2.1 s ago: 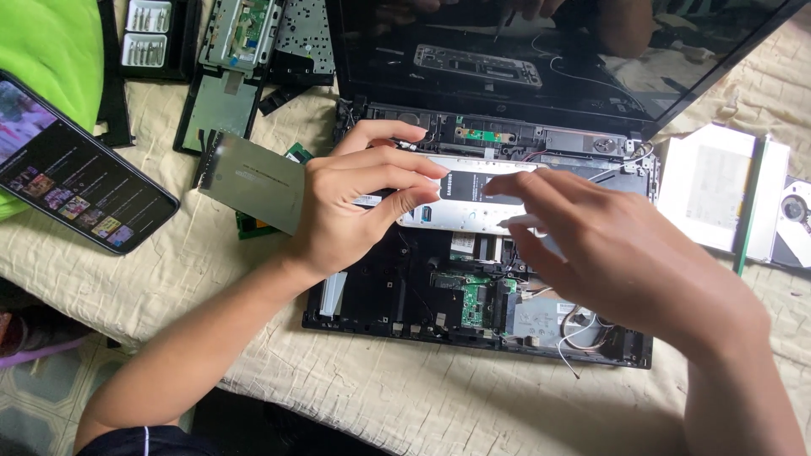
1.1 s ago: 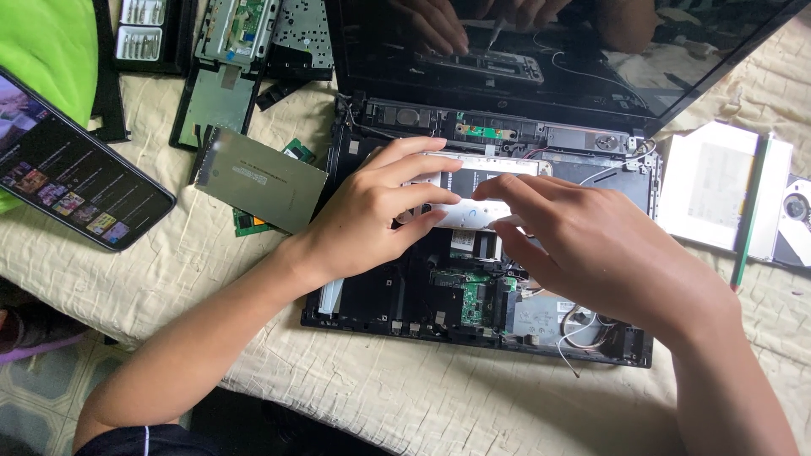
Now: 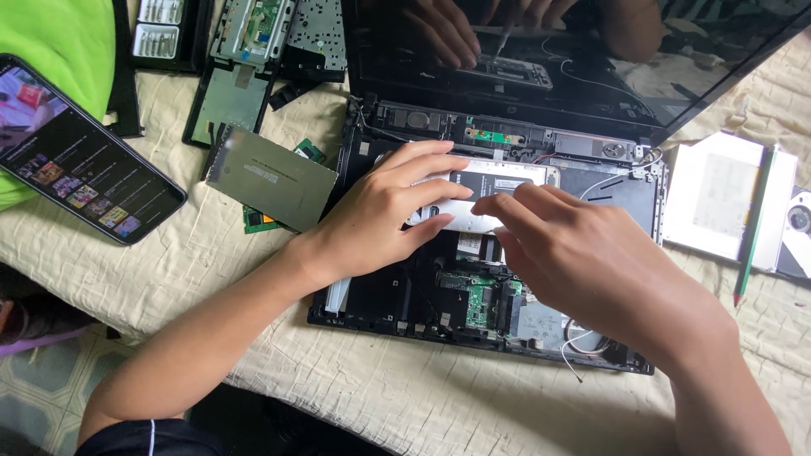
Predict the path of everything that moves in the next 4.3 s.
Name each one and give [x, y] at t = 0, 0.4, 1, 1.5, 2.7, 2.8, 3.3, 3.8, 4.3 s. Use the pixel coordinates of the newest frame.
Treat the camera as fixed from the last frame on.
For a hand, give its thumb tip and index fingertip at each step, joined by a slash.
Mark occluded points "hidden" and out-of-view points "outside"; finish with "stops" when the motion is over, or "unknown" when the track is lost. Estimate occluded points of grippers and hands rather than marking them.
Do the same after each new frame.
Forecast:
right hand: [505, 245]/[485, 213] [508, 243]/[486, 213] [504, 243]/[484, 209] [504, 244]/[484, 205] [501, 239]/[501, 228] [506, 240]/[491, 219] [498, 236]/[498, 229] [496, 231]/[496, 229] [502, 230]/[504, 226]

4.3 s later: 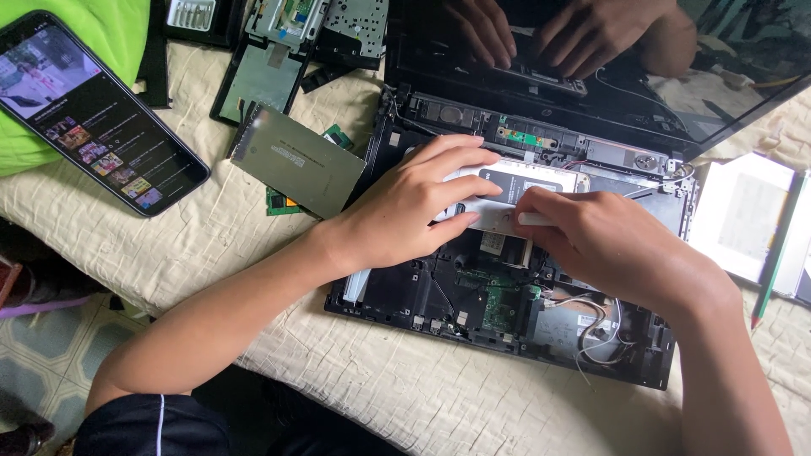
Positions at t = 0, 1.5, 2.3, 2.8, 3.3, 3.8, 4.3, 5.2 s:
small white screwdriver: [532, 219] [521, 223] [506, 230] [509, 227] [497, 230] [643, 184] [670, 144] [693, 131]
left hand: [476, 218]/[497, 193] [476, 219]/[495, 192] [475, 222]/[494, 196] [475, 223]/[494, 194] [460, 203]/[489, 183] stops
right hand: [527, 232]/[529, 229] [530, 236]/[521, 224] [556, 240]/[542, 251] [560, 240]/[542, 242] [524, 227]/[525, 237] [637, 192]/[641, 185] [668, 158]/[685, 147] [672, 131]/[685, 140]

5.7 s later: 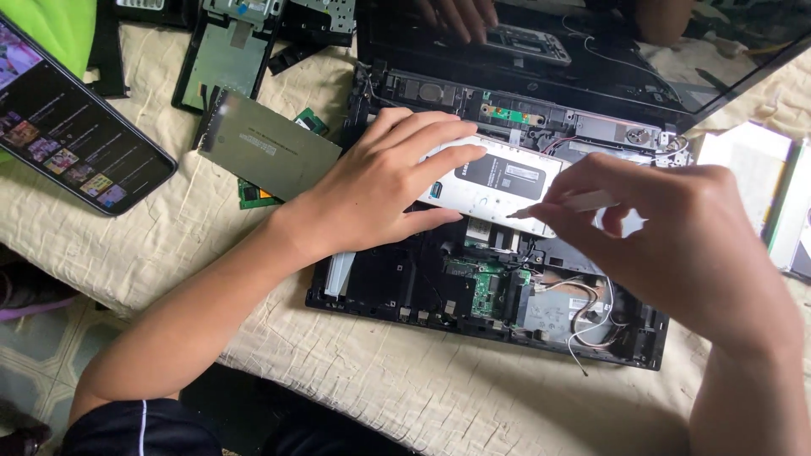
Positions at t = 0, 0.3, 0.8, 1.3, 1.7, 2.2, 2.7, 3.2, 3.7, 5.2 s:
small white screwdriver: [577, 204] [532, 200] [525, 198] [521, 199] [504, 204] [483, 210] [488, 215] [488, 215] [500, 213] [486, 207]
right hand: [542, 215]/[556, 212] [503, 216]/[509, 208] [496, 211]/[504, 206] [492, 210]/[504, 208] [471, 206]/[465, 191] [481, 219]/[457, 172] [479, 224]/[465, 157] [470, 223]/[470, 187] [471, 216]/[478, 188] [473, 218]/[478, 207]

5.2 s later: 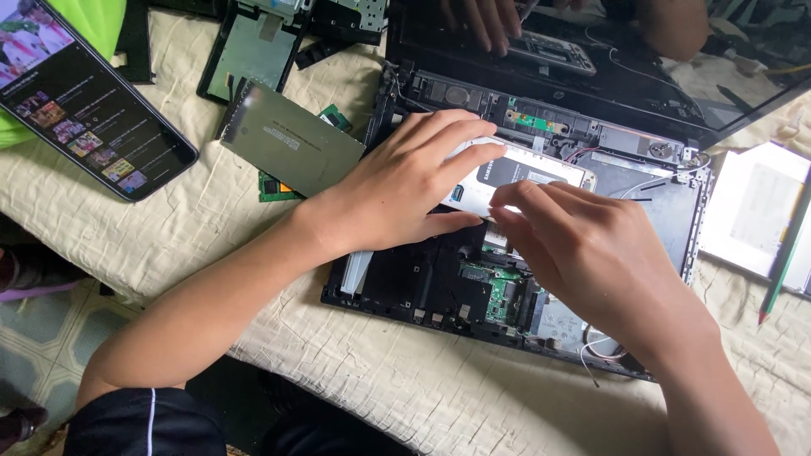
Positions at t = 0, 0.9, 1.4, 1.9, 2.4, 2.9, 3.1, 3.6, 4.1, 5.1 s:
silver opened Samsung phone with black battery: [512, 182] [514, 182] [514, 184] [517, 185] [516, 185] [510, 182] [499, 184] [485, 169] stops
small white screwdriver: [512, 212] [529, 214] [580, 202] [737, 127] [728, 128] [651, 203] [638, 215] [607, 201] [593, 197] [581, 197]
left hand: [481, 216]/[500, 151] [479, 215]/[501, 151] [480, 219]/[501, 151] [478, 220]/[504, 148] [477, 220]/[504, 149] [473, 223]/[483, 164] [473, 226]/[475, 161] [459, 209]/[469, 140] [461, 202]/[477, 139] [462, 204]/[480, 141]
right hand: [499, 222]/[504, 211] [512, 221]/[502, 194] [557, 213]/[566, 192] [703, 128]/[701, 120] [697, 130]/[695, 120] [619, 206]/[617, 200] [603, 219]/[603, 213] [579, 200]/[591, 205] [576, 201]/[575, 196] [554, 213]/[555, 131]

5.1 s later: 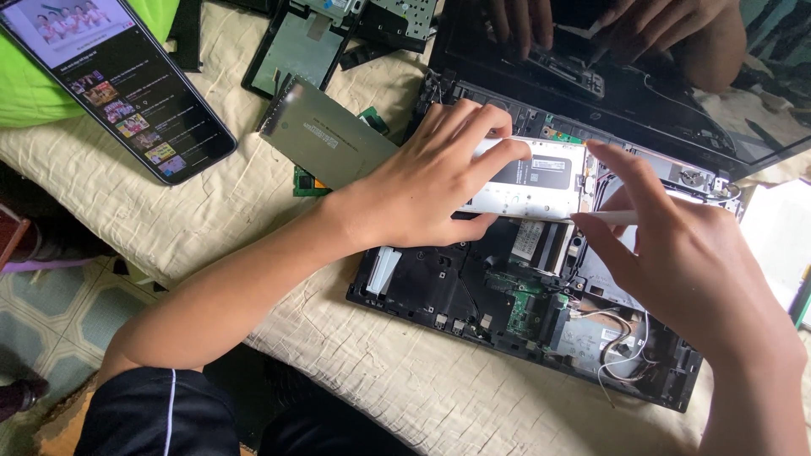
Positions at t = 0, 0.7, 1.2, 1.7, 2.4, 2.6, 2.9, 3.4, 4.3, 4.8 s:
silver opened Samsung phone with black battery: [518, 179] [521, 176] [521, 175] [521, 178] [533, 189] [532, 189] [538, 190] stops
small white screwdriver: [613, 218] [621, 215] [623, 215] [656, 202] [670, 203] [669, 206] [673, 201] [679, 192] [644, 185] [644, 182]
left hand: [491, 214]/[517, 155] [492, 214]/[519, 156] [492, 213]/[520, 153] [492, 218]/[518, 145] [493, 227]/[534, 161] [494, 227]/[534, 164] [495, 217]/[537, 172] [496, 222]/[527, 179] [504, 218]/[524, 177] [510, 222]/[522, 179]
right hand: [584, 231]/[592, 151] [594, 230]/[594, 174] [596, 225]/[596, 177] [632, 197]/[631, 169] [648, 194]/[641, 165] [648, 198]/[643, 168] [652, 200]/[648, 172] [662, 188]/[654, 171] [638, 186]/[626, 179] [635, 179]/[628, 178]

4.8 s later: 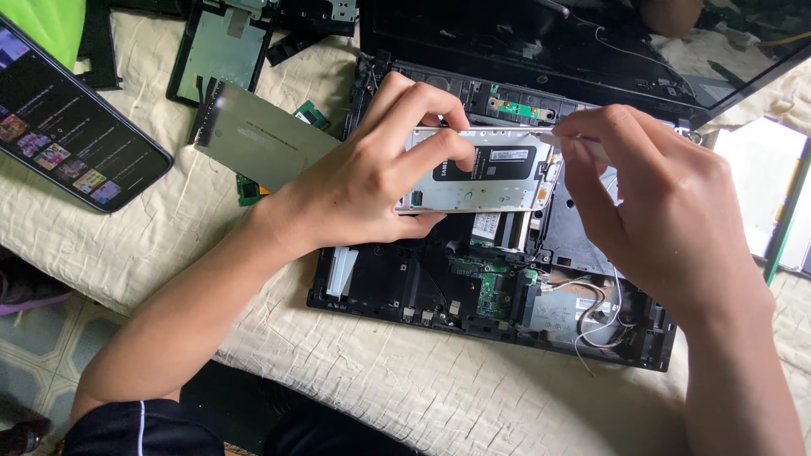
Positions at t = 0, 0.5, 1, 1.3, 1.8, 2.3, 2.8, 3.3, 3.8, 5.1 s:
left hand: [461, 207]/[458, 161] [456, 206]/[452, 163] [463, 216]/[442, 178] [458, 215]/[437, 185] [447, 215]/[431, 189] [442, 208]/[437, 180] [440, 215]/[436, 189] [445, 208]/[440, 182] [442, 210]/[437, 183] [442, 210]/[430, 188]
right hand: [577, 145]/[570, 145] [571, 132]/[573, 138] [560, 148]/[559, 120] [563, 155]/[556, 121] [571, 163]/[579, 127] [557, 138]/[563, 122] [559, 157]/[580, 114] [565, 144]/[572, 128] [565, 150]/[564, 128] [566, 158]/[567, 128]

